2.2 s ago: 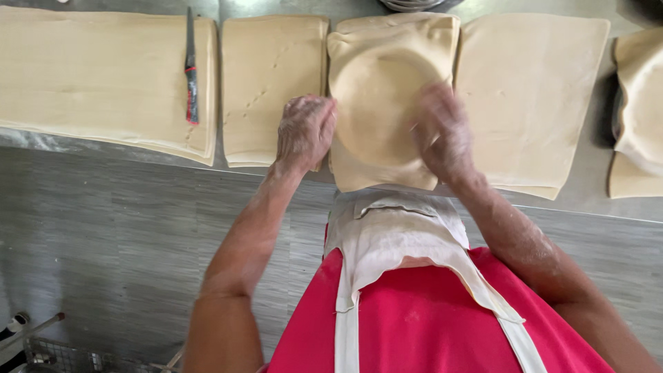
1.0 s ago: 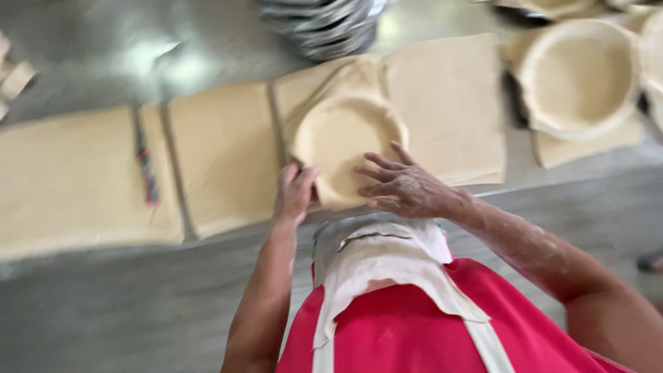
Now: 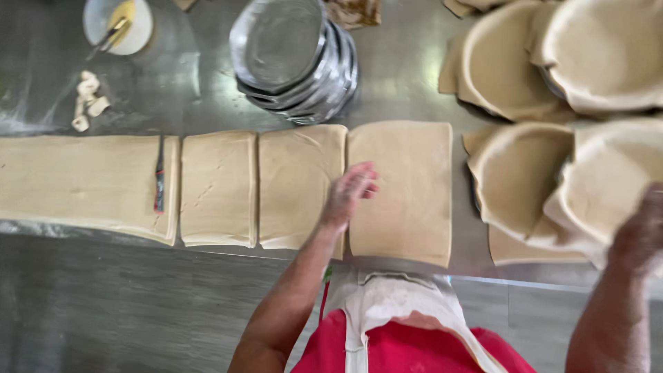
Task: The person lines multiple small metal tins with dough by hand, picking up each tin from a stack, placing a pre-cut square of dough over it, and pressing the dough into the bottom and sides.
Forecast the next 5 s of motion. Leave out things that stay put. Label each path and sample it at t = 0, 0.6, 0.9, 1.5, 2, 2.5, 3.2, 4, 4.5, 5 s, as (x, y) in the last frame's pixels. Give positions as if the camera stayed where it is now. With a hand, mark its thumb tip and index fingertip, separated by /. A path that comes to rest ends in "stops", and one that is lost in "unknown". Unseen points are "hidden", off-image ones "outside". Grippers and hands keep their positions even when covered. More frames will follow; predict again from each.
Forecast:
dough-lined metal tin: (620, 189) hidden hidden hidden (659, 174) (659, 174) (659, 174) (659, 174) hidden hidden
stack of metal tins: (293, 60) (305, 39) (278, 48) (341, 77) stops
round metal tin: (278, 41) (304, 27) (280, 37) (229, 59) (369, 181) (341, 155) stops
square dough sheet: (400, 192) (400, 192) (400, 192) (400, 192) (400, 192) (459, 182) (458, 156) (443, 172) (454, 230) (471, 223)
left hand: (368, 175)/(373, 167) (304, 60)/(276, 51) (260, 65)/(246, 57) (193, 57)/(197, 64) (319, 154)/(313, 144) (408, 142)/(405, 126) (413, 152)/(421, 138) (439, 210)/(435, 202) (423, 204)/(422, 189) (440, 203)/(445, 193)
right hand: (652, 178)/outside (397, 63)/(379, 64) (362, 73)/(350, 76) (452, 156)/(440, 146) (511, 162)/(522, 139) (455, 143)/(458, 135) (428, 141)/(421, 147) (464, 181)/(464, 177) (491, 214)/(500, 203) (512, 221)/(511, 215)

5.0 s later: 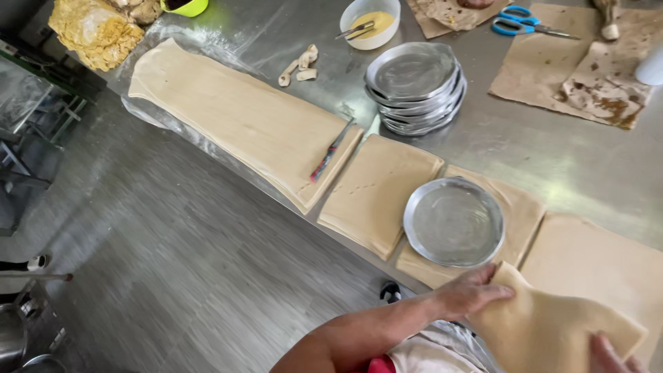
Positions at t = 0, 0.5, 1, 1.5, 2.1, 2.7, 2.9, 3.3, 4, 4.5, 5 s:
square dough sheet: (554, 329) (496, 280) (497, 241) (482, 257) (489, 219) (489, 222) (504, 227) (512, 243) (657, 193) outside outside
round metal tin: (411, 72) (411, 72) (411, 72) (411, 72) (411, 72) (411, 72) (411, 72) (411, 72) (411, 72) (411, 72) (432, 77)
left hand: (509, 290)/(517, 283) (433, 237)/(436, 234) (430, 258)/(430, 248) (424, 239)/(420, 234) (492, 232)/(484, 197) (469, 278)/(479, 268) (442, 209)/(440, 204) (450, 220)/(448, 205) (523, 187)/(520, 174) (464, 163)/(468, 156) (381, 93)/(367, 95)
right hand: (579, 348)/(578, 341) (559, 308)/(548, 297) (502, 297)/(511, 287) (509, 273)/(511, 271) (505, 252)/(513, 243) (524, 247)/(524, 245) (474, 266)/(475, 252) (441, 262)/(446, 256) outside (635, 316)/(635, 303) (631, 297)/(647, 284)

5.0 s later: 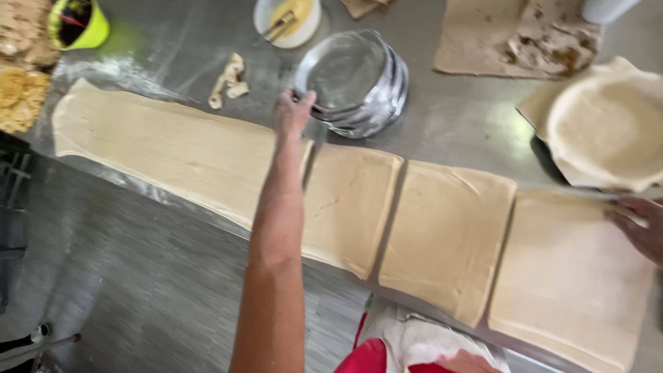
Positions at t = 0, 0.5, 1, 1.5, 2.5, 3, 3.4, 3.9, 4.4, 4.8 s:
round metal tin: (342, 70) (337, 89) (408, 190) (447, 189) (447, 189) (447, 189) hidden hidden hidden hidden
square dough sheet: (575, 280) (570, 273) (498, 269) (472, 261) (433, 260) (435, 239) (438, 220) (427, 211) (433, 203) (444, 196)
left hand: (309, 94)/(298, 98) (303, 94)/(295, 93) (354, 203)/(338, 183) (443, 239)/(439, 223) (370, 225)/(376, 221) (393, 268)/(393, 253) (394, 184)/(387, 171) (461, 208)/(447, 179) (442, 256)/(451, 242) (399, 182)/(392, 177)
right hand: (591, 223)/(603, 206) (586, 227)/(589, 209) (515, 317)/(506, 298) (502, 271)/(504, 254) (512, 257)/(498, 246) (467, 282)/(473, 272) (492, 211)/(491, 196) (472, 213)/(478, 199) (485, 203)/(500, 184) (431, 253)/(433, 231)

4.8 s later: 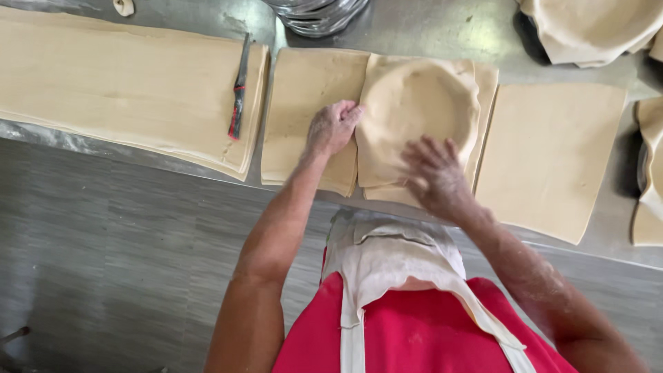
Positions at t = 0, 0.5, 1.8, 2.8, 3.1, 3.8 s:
square dough sheet: (418, 122) (413, 115) outside outside stops
round metal tin: outside outside outside outside outside (443, 101)
square dough sheet: (549, 157) (549, 157) (549, 157) (563, 183) (531, 192) (479, 177)
left hand: (364, 113)/(355, 108) (359, 118)/(349, 105) (528, 0)/outside (249, 1)/outside (231, 48)/(228, 36) (437, 164)/(436, 130)
right hand: (407, 186)/(407, 163) (368, 159)/(369, 133) (611, 171)/(599, 146) (581, 111)/(600, 99) (544, 168)/(532, 166) (507, 176)/(502, 173)

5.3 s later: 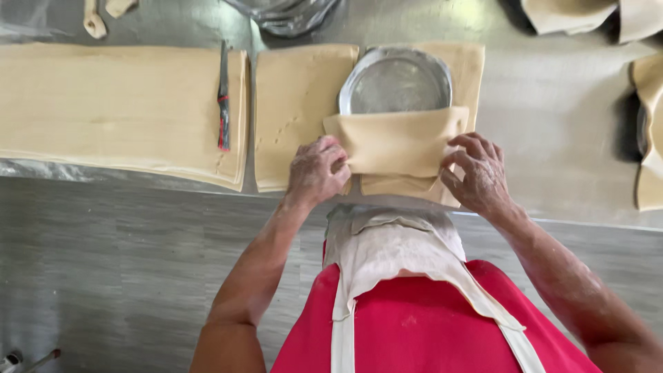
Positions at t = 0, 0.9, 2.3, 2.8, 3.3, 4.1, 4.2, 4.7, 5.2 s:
square dough sheet: (396, 143) (362, 102) (414, 100) (582, 110) (625, 94) stops
round metal tin: outside outside outside outside outside (348, 32) (353, 93) (362, 74) (362, 74)
square dough sheet: (425, 114) (425, 114) (425, 114) (425, 114) (425, 114) (425, 114) (543, 100) (480, 123) (449, 135)
left hand: (345, 162)/(344, 156) (398, 92)/(374, 58) (350, 93)/(336, 79) (426, 128)/(423, 109) (406, 104)/(399, 94) (264, 72)/(262, 56) (277, 114)/(275, 100) (308, 91)/(297, 74) (384, 131)/(375, 120)
right hand: (447, 174)/(447, 166) (417, 107)/(418, 90) (365, 116)/(365, 87) (513, 134)/(496, 104) (504, 125)/(486, 108) (502, 64)/(506, 55) (497, 60)/(505, 41) (467, 155)/(459, 144) (459, 144)/(463, 129)

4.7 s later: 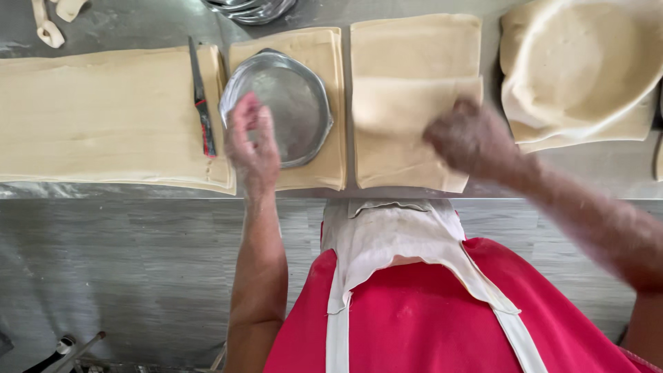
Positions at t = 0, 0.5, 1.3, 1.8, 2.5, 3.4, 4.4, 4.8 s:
square dough sheet: (414, 133) (388, 148) (274, 166) (318, 163) (316, 98) (321, 149) (386, 111) outside
left hand: (266, 113)/(254, 97) (354, 138)/(344, 128) (287, 147)/(258, 128) (310, 168)/(306, 167) (365, 99)/(341, 66) (351, 173)/(351, 163) (316, 124)/(318, 118) (514, 78)/(514, 69)
right hand: (441, 151)/(432, 141) (431, 140)/(435, 125) (401, 114)/(408, 97) (406, 161)/(404, 141) (370, 100)/(388, 62) (396, 104)/(405, 66) (415, 69)/(388, 54) outside

